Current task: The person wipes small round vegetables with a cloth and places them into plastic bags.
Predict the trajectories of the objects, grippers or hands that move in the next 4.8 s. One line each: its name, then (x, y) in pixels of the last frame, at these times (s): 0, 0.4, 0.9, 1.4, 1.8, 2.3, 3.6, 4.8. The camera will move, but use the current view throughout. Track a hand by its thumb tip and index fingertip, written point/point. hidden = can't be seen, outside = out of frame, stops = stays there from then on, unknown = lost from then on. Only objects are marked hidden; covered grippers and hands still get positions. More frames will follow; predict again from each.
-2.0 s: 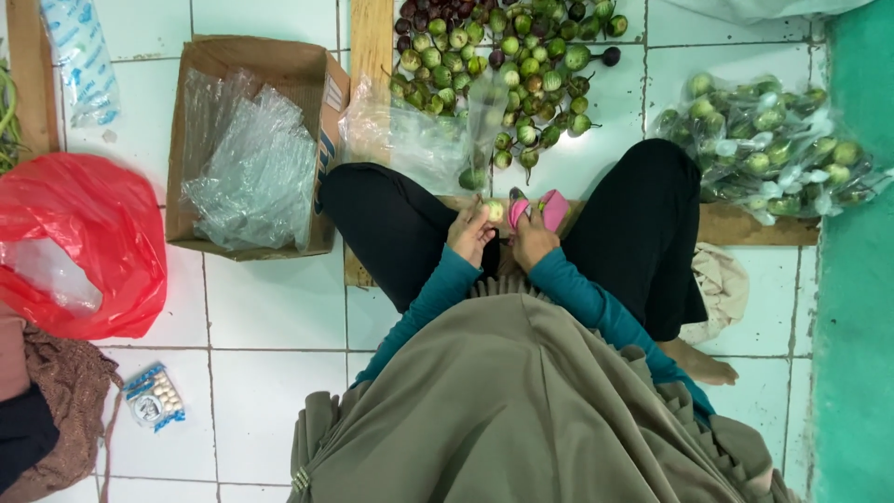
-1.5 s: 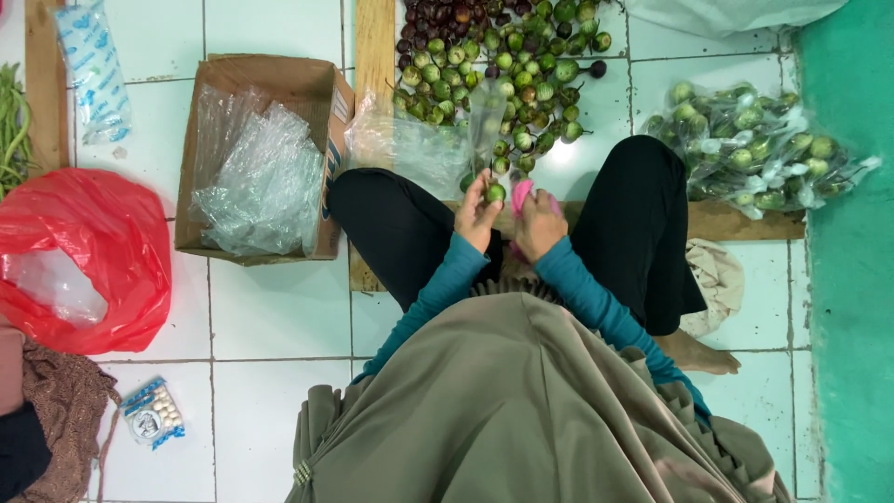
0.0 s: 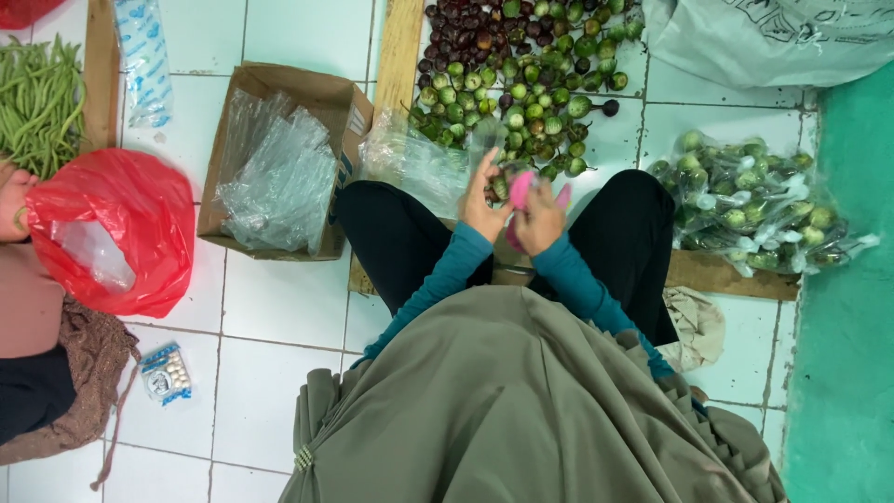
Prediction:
pink cloth with green trim: (524, 200) (509, 212) (506, 217) (520, 190) (524, 199) (534, 207) (509, 207) (506, 239)
left hand: (517, 196)/(492, 149) (500, 193)/(486, 144) (493, 191)/(467, 141) (501, 193)/(476, 158) (502, 180)/(494, 171) (497, 177)/(496, 181) (504, 207)/(498, 180) (492, 202)/(480, 180)
right hand: (517, 200)/(516, 182) (511, 208)/(510, 206) (510, 218)/(511, 215) (515, 198)/(520, 178) (521, 204)/(529, 188) (539, 203)/(547, 200) (512, 216)/(514, 211) (507, 204)/(507, 190)

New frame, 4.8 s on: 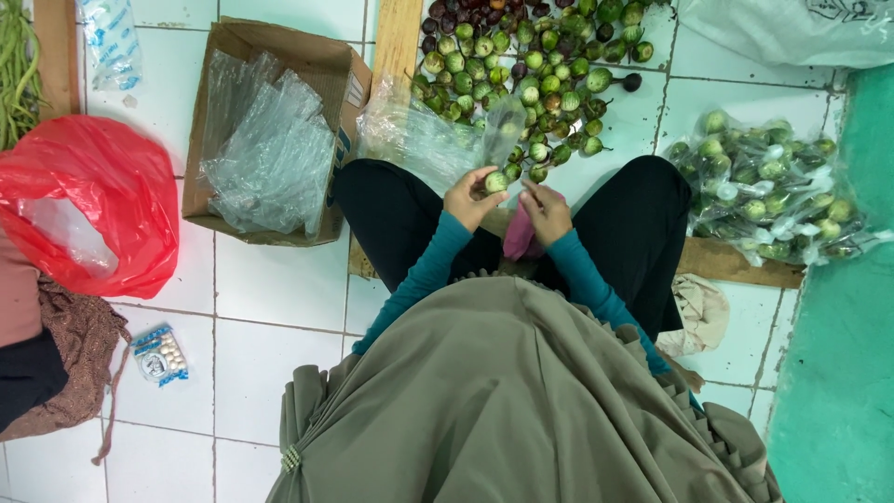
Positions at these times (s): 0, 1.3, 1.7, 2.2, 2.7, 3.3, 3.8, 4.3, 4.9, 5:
small clear plastic bag: (501, 136) (492, 158) (488, 174) (504, 166) (514, 154) (510, 169) (501, 197) (497, 183) (509, 196) (506, 184)
small round green eggplant: (496, 182) hidden hidden (500, 178) (493, 203) (497, 221) (484, 236) (475, 240) hidden hidden
left hand: (507, 192)/(494, 166) (488, 148)/(488, 152) (475, 164)/(476, 167) (493, 190)/(479, 128) (520, 221)/(506, 191) (515, 200)/(527, 177) (531, 224)/(542, 201) (513, 227)/(521, 207) (511, 224)/(504, 215) (508, 225)/(504, 216)
right hand: (521, 191)/(521, 175) (498, 132)/(500, 140) (501, 186)/(504, 179) (516, 178)/(517, 172) (532, 121)/(528, 114) (517, 138)/(514, 126) (507, 161)/(496, 154) (531, 172)/(532, 163) (504, 177)/(510, 173) (529, 151)/(532, 124)

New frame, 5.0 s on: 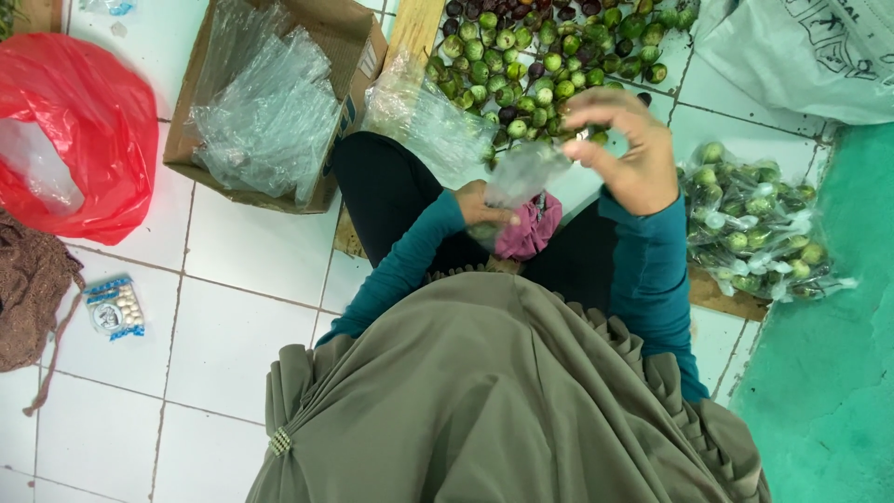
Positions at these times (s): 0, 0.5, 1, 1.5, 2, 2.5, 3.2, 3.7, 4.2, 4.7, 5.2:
small clear plastic bag: (521, 180) (530, 177) (517, 195) (525, 205) (546, 193) (549, 189) (510, 218) (490, 232) (509, 211) (508, 187) (512, 182)
left hand: (511, 223)/(507, 213) (534, 222)/(537, 205) (527, 213)/(540, 209) (537, 227)/(534, 237) (525, 198)/(533, 212) (530, 195)/(534, 213) (526, 219)/(514, 231) (525, 228)/(510, 240) (521, 200)/(537, 182) (503, 164)/(517, 153) (509, 179)/(506, 172)
right hand: (560, 148)/(567, 122) (498, 187)/(506, 178) (526, 167)/(529, 158) (508, 184)/(516, 177) (605, 149)/(602, 136) (596, 156)/(599, 151) (573, 186)/(570, 188) (528, 210)/(517, 194) (527, 191)/(526, 196) (521, 175)/(513, 175) (521, 179)/(522, 171)

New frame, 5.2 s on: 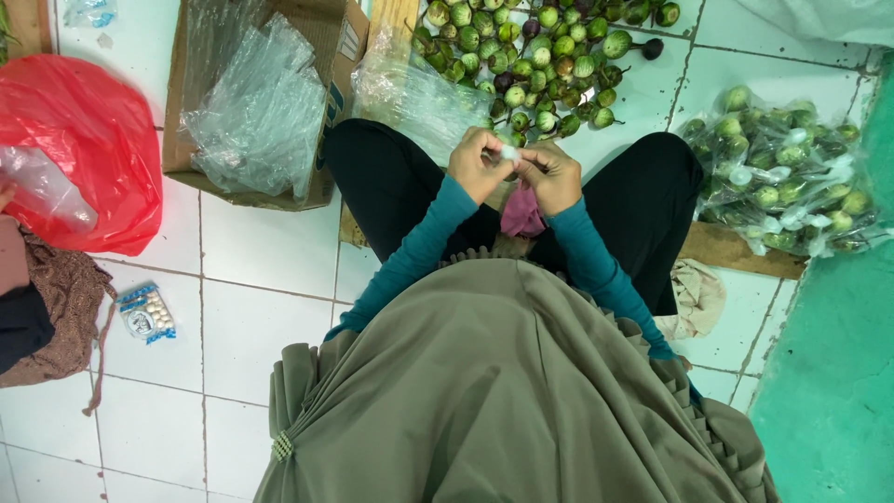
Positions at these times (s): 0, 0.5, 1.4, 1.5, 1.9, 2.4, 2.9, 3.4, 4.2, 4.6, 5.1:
pink cloth with green trim: (522, 212) (522, 212) (522, 212) (522, 212) (522, 212) (522, 212) (522, 212) (522, 212) (522, 212) (522, 212) (555, 212)
small clear plastic bag: (507, 159) (513, 162) (516, 178) (518, 181) (544, 174) (746, 211) (827, 233) (813, 212) hidden hidden hidden
left hand: (504, 157)/(499, 150) (504, 152)/(494, 155) (503, 161)/(516, 156) (503, 162)/(516, 152) (538, 184)/(545, 159) (747, 238)/(764, 200) (797, 237)/(822, 200) (774, 220)/(796, 184) (585, 146)/(591, 127) (507, 129)/(513, 113) (498, 114)/(505, 105)
right hand: (516, 156)/(516, 147) (512, 157)/(520, 143) (517, 159)/(522, 150) (524, 155)/(524, 152) (566, 157)/(560, 153) (768, 203)/(772, 194) (880, 231)/(887, 226) (878, 218)/(879, 209) (643, 152)/(638, 146) (560, 161)/(560, 148) (559, 198)/(549, 181)

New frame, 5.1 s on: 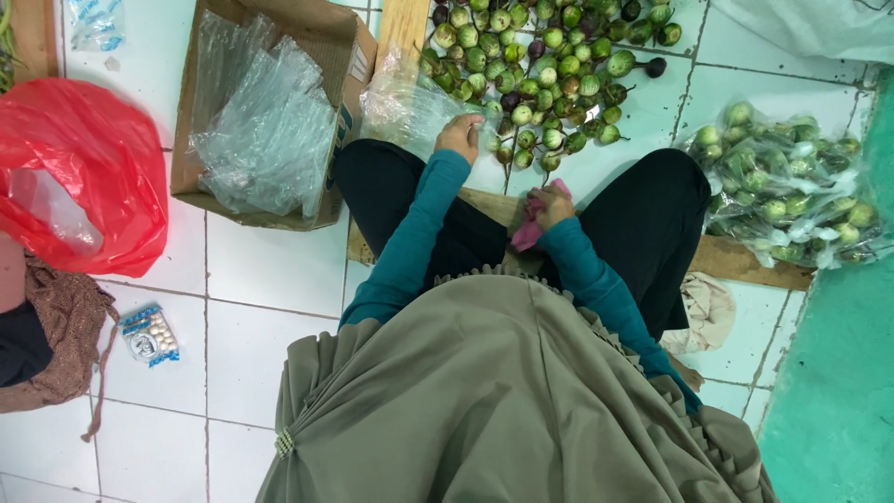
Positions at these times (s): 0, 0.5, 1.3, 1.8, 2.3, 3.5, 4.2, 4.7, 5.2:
pink cloth with green trim: (538, 219) (559, 234) (549, 206) (550, 210) (563, 206) (543, 214) (536, 189) stops
small round green eggplants with stems: hidden (526, 129) (542, 176) (539, 195) (544, 193) (500, 175) (521, 200) (528, 199) (530, 202)
left hand: (474, 126)/(481, 117) (544, 141)/(548, 124) (556, 190)/(545, 163) (560, 202)/(551, 170) (533, 206)/(541, 165) (505, 188)/(495, 161) (524, 206)/(529, 200) (536, 200)/(529, 198) (538, 205)/(528, 200)
right hand: (539, 206)/(529, 190) (590, 220)/(584, 185) (559, 192)/(575, 166) (553, 206)/(558, 186) (574, 194)/(575, 179) (538, 230)/(542, 210) (539, 219)/(540, 197) (547, 217)/(562, 193) (552, 216)/(562, 207)

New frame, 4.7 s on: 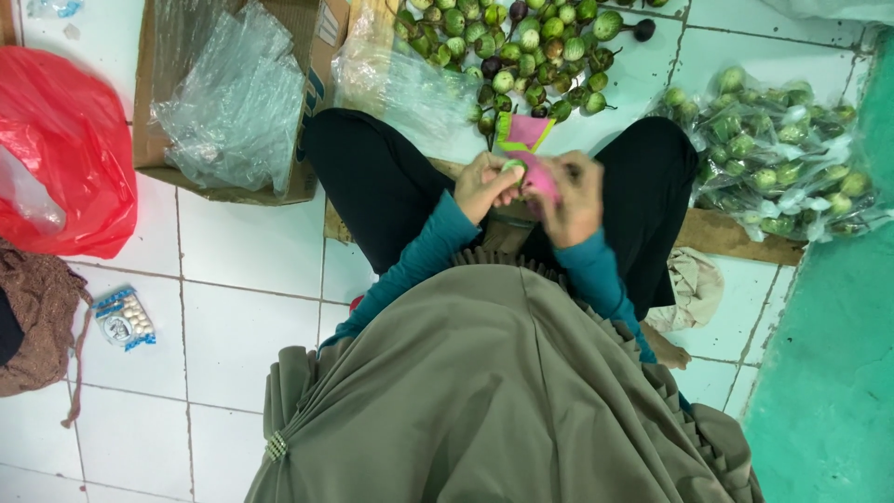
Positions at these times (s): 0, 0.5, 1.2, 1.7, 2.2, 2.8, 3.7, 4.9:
small round green eggplants with stems: (511, 169) (513, 172) (517, 176) (518, 183) (510, 187) (510, 186) (518, 178) (523, 186)
left hand: (518, 169)/(512, 168) (521, 175)/(512, 170) (530, 187)/(520, 158) (532, 196)/(520, 169) (523, 185)/(525, 159) (523, 189)/(522, 167) (523, 192)/(510, 142) (522, 179)/(529, 164)
right hand: (529, 185)/(544, 159) (535, 186)/(545, 176) (527, 168)/(527, 150) (525, 173)/(524, 160) (511, 186)/(509, 171) (516, 178)/(516, 167) (542, 168)/(540, 160) (531, 168)/(535, 160)

